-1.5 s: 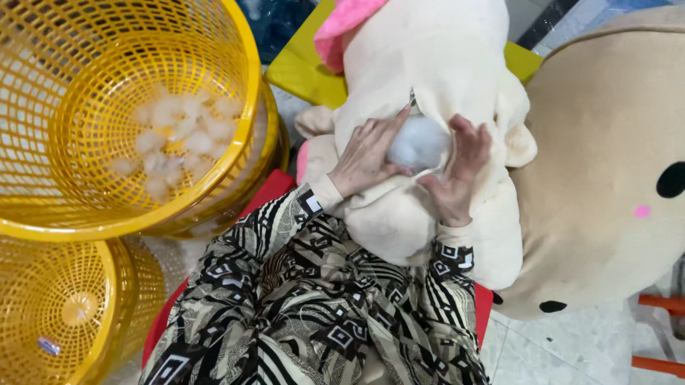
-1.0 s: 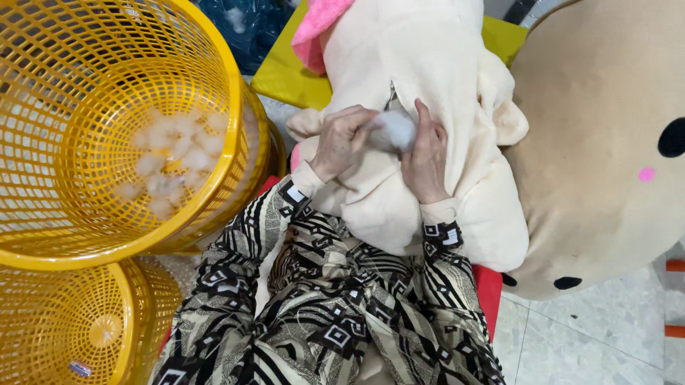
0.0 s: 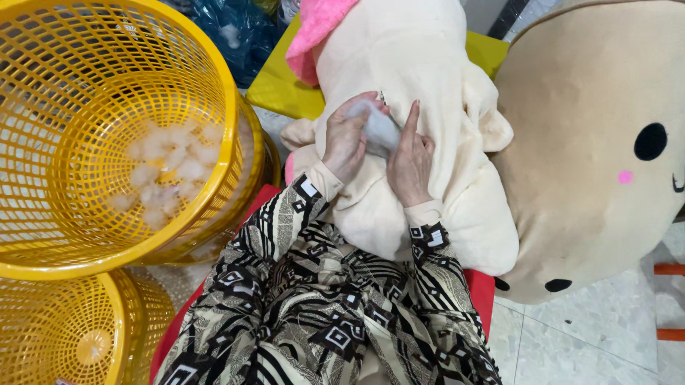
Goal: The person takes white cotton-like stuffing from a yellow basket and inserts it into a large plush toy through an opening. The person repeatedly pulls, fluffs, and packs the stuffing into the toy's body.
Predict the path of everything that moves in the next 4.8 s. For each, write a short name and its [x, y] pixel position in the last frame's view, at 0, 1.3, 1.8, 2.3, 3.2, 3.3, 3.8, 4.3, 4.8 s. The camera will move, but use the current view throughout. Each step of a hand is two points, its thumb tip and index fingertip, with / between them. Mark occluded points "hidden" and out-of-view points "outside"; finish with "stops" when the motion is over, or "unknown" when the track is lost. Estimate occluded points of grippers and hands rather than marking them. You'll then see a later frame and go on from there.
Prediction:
white stuffing clump: [375, 124] [131, 160] [73, 186] [133, 168] [133, 146] [55, 190] hidden hidden hidden
left hand: [366, 111]/[374, 99] [128, 165]/[134, 153] [48, 189]/[71, 173] [65, 173]/[99, 156] [100, 177]/[100, 166] [49, 193]/[35, 186] [154, 164]/[105, 121] [342, 153]/[328, 88] [398, 134]/[405, 122]
right hand: [400, 150]/[421, 108] [134, 141]/[129, 140] [155, 119]/[111, 75] [168, 148]/[170, 150] [171, 121]/[169, 119] [181, 86]/[178, 80] [232, 162]/[197, 114] [480, 112]/[541, 91] [397, 151]/[430, 93]

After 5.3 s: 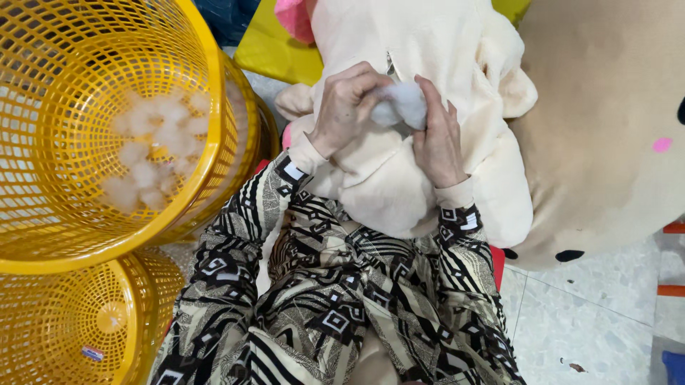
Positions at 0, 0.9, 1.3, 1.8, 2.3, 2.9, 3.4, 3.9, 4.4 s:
white stuffing clump: [401, 105] [139, 109] [110, 160] [46, 193] [86, 183] [142, 165] [154, 180] [163, 171] [140, 173]
left hand: [384, 94]/[389, 87] [115, 106]/[115, 96] [115, 152]/[104, 134] [81, 184]/[88, 174] [68, 183]/[76, 160] [138, 174]/[113, 148] outside [121, 158]/[88, 127] [62, 174]/[62, 164]
right hand: [424, 129]/[420, 81] [187, 133]/[159, 48] [124, 144]/[98, 144] [90, 26]/[92, 33] [158, 155]/[120, 116] [150, 184]/[132, 153] [154, 182]/[149, 178] [161, 177]/[152, 159] [162, 178]/[163, 172]

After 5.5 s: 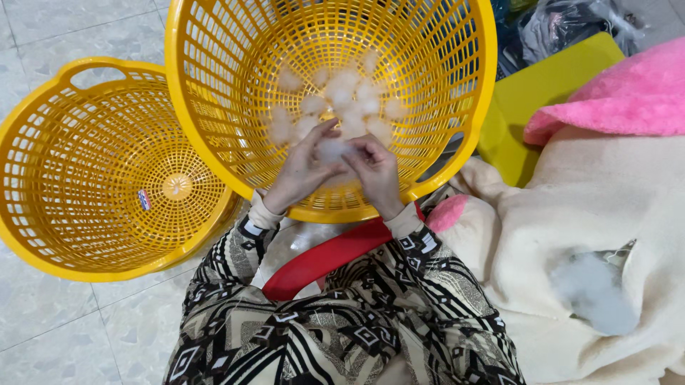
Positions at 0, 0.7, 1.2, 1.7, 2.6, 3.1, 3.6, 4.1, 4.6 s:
white stuffing clump: [335, 153] [315, 144] [323, 147] [337, 159] hidden hidden hidden hidden hidden
white stuffing clump: [592, 292] [592, 292] [592, 292] [592, 292] [592, 292] [592, 292] [613, 302] [626, 258] [489, 157]
left hand: [341, 164]/[336, 133] [323, 148]/[321, 132] [319, 141]/[314, 135] [297, 54]/[298, 24] [380, 222]/[399, 201] [444, 232]/[481, 187] [602, 324]/[635, 283] [632, 269]/[653, 266] [506, 185]/[530, 179]
right hand: [345, 154]/[346, 147] [396, 124]/[409, 64] [335, 164]/[343, 127] [350, 164]/[347, 152] [622, 261]/[649, 236] [630, 346]/outside [630, 352]/outside [586, 319]/[679, 333] [595, 267]/[675, 231]

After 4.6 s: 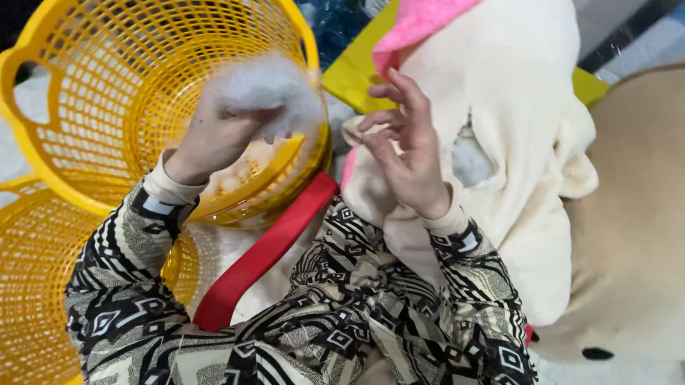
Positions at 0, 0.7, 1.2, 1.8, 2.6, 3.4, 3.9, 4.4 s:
white stuffing clump: [268, 94] [171, 134] [112, 173] [228, 129] [231, 132] [280, 78] [213, 136] [79, 207]
left hand: [277, 106]/[289, 93] [155, 132]/[158, 123] [89, 156]/[98, 144] [190, 113]/[188, 92] [234, 153]/[193, 111] [255, 174]/[256, 171] [200, 140]/[198, 123] [24, 198]/outside
right hand: [369, 136]/[395, 79] [160, 92]/[165, 93] [244, 149]/[215, 99] [216, 133]/[205, 125] [228, 137]/[216, 127] [242, 79]/[233, 45] [226, 142]/[216, 121] [241, 173]/[247, 172]

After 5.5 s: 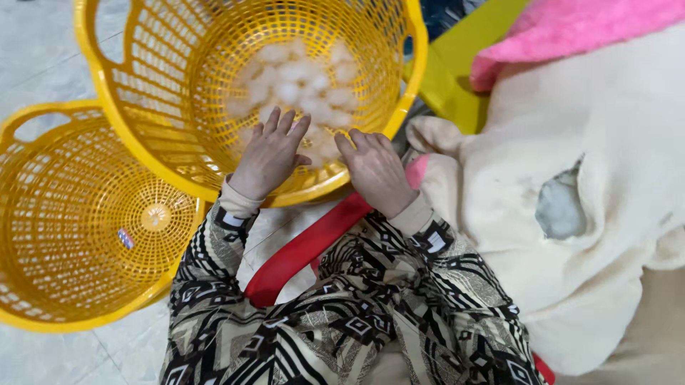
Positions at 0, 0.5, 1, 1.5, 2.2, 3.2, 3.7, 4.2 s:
white stuffing clump: [560, 209] [560, 209] [560, 209] [580, 205] [608, 193] [619, 246] outside [343, 89]
left hand: [310, 161]/[307, 113] [541, 214]/[562, 199] [557, 206]/[564, 186] [524, 184]/[553, 182] [503, 216]/[546, 164] [540, 202]/[560, 195] [510, 210]/[547, 156] [375, 127]/[335, 38]
right hand: [341, 158]/[338, 133] [633, 226]/outside [617, 220]/[683, 227] [622, 233]/[672, 241] [570, 230]/[674, 214] outside/[667, 255] outside [362, 142]/[361, 88]

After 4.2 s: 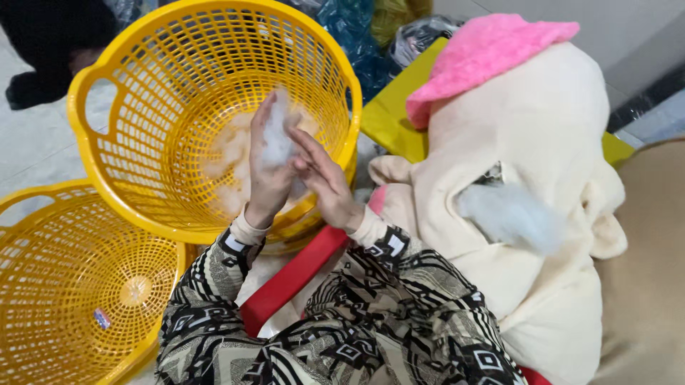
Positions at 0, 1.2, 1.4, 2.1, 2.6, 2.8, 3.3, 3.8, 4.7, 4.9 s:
white stuffing clump: [277, 134] [218, 158] [272, 144] [274, 176] [285, 174] [286, 176] [291, 176] stops
left hand: [304, 158]/[269, 101] [210, 144]/[216, 126] [249, 145]/[251, 118] [254, 150]/[254, 150] [243, 172]/[221, 120] [253, 157]/[234, 118] [177, 129]/[182, 126] [251, 170]/[238, 143] [192, 136]/[191, 128] [194, 137]/[179, 103]
right hand: [303, 175]/[296, 134] [296, 148]/[289, 112] [284, 148]/[282, 105] [268, 174]/[266, 173] [277, 170]/[276, 159] [277, 174]/[276, 162] [285, 173]/[281, 158] [280, 183]/[289, 151] [281, 184]/[281, 170] [283, 179]/[285, 159]

